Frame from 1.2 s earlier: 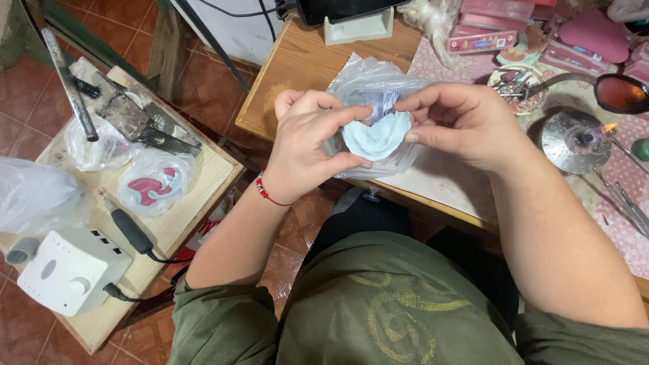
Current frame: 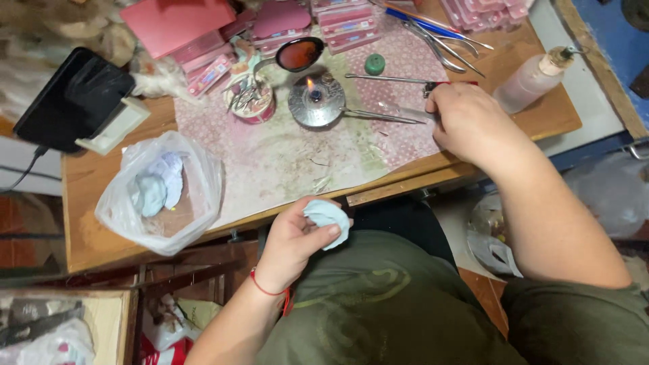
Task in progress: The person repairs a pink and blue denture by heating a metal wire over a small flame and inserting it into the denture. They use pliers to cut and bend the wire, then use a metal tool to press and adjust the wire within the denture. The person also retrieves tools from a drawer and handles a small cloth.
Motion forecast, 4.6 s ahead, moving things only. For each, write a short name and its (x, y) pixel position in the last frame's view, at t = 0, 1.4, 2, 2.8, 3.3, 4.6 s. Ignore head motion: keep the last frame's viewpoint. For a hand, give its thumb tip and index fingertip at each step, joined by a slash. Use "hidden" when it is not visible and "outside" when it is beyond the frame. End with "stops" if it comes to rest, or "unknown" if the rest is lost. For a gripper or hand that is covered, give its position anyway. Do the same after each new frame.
light blue dental cast: (329, 220) outside outside (630, 242) (633, 242) (619, 238)
small metal knife: (406, 109) outside outside outside outside outside
left hand: (339, 230)/(337, 212) outside outside (639, 254)/(630, 236) (646, 256)/(634, 235) (634, 249)/(622, 232)
right hand: (443, 122)/(433, 110) outside outside outside outside outside/(631, 246)

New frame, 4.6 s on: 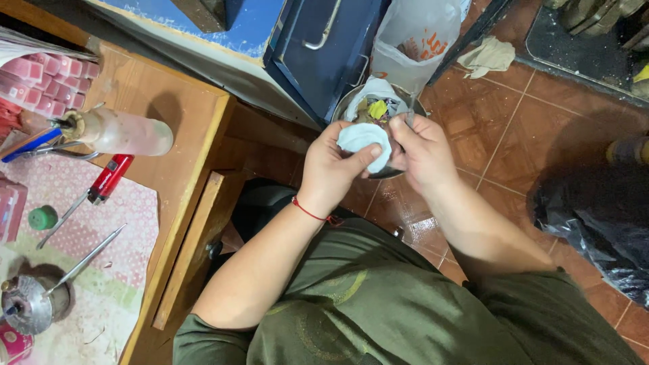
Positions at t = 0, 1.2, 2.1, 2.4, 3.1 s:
light blue dental cast: (365, 145) (371, 149) (371, 147) (374, 148) (371, 160)
small metal knife: (410, 120) (409, 147) (412, 143) (408, 147) (402, 146)
left hand: (378, 148)/(367, 134) (379, 160)/(363, 138) (374, 159)/(371, 128) (370, 162)/(380, 132) (371, 167)/(372, 165)
right hand: (395, 119)/(388, 133) (413, 148)/(417, 156) (417, 144)/(427, 150) (412, 145)/(419, 151) (402, 150)/(416, 154)

